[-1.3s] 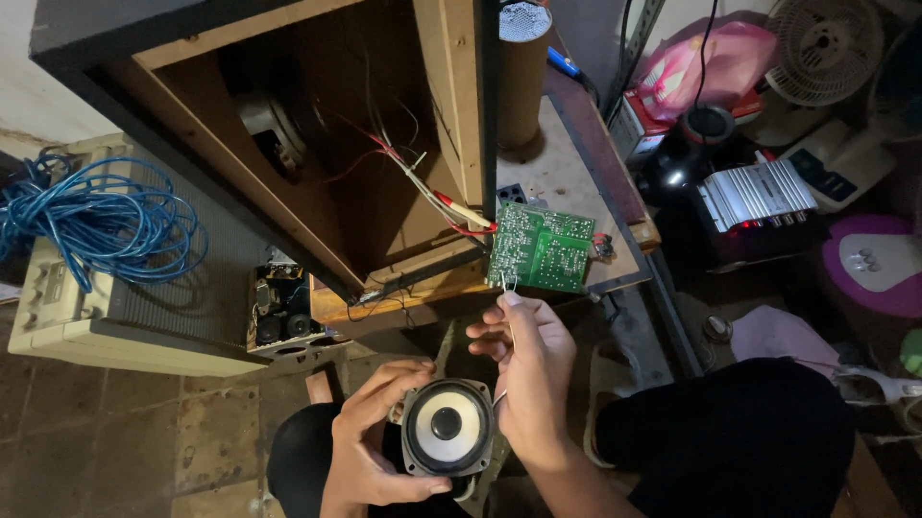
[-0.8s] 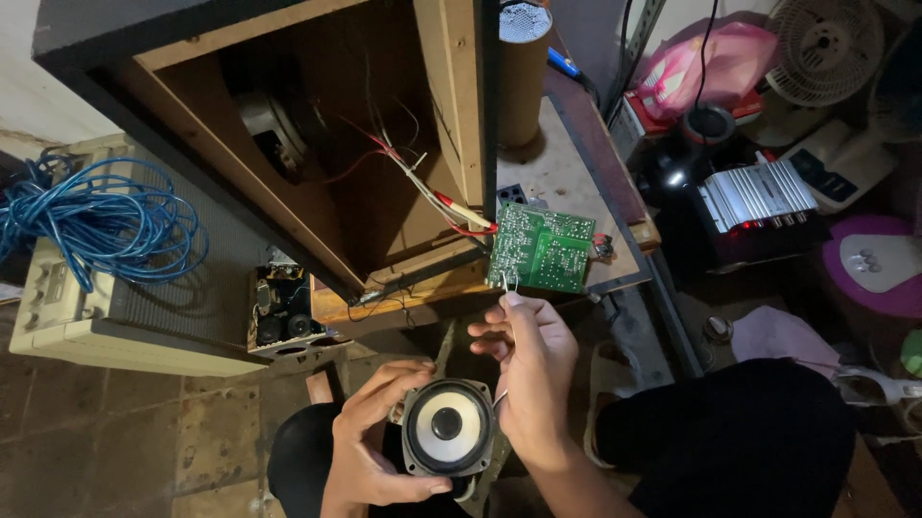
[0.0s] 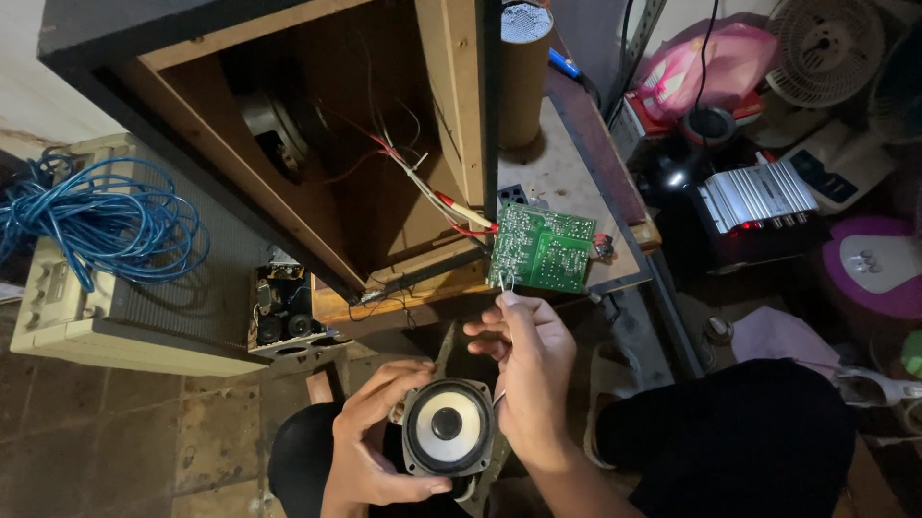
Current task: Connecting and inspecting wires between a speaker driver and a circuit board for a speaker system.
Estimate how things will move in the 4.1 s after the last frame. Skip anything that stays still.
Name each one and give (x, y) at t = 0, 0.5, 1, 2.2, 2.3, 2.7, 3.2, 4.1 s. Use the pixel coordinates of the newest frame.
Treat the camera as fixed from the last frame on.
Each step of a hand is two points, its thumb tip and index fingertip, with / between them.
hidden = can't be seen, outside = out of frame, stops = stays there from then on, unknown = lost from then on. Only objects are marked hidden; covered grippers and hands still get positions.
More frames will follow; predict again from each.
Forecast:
small speaker driver with white cone: (448, 427) (447, 428) (448, 427) (448, 437) (453, 437) (456, 450) (473, 454) (448, 476)
white speaker lead wire: (509, 292) (508, 293) (508, 292) (503, 326) (491, 337) (485, 369) (489, 382) (485, 394)
left hand: (453, 478)/(434, 376) (451, 477)/(432, 375) (451, 477)/(433, 376) (449, 483)/(441, 379) (452, 479)/(447, 379) (445, 501)/(460, 392) (465, 504)/(481, 392) outside/(457, 409)
right hand: (507, 300)/(496, 308) (506, 300)/(497, 306) (508, 300)/(497, 308) (502, 329)/(504, 338) (492, 338)/(493, 348) (484, 371)/(482, 370) (491, 378)/(490, 379) (494, 398)/(493, 397)

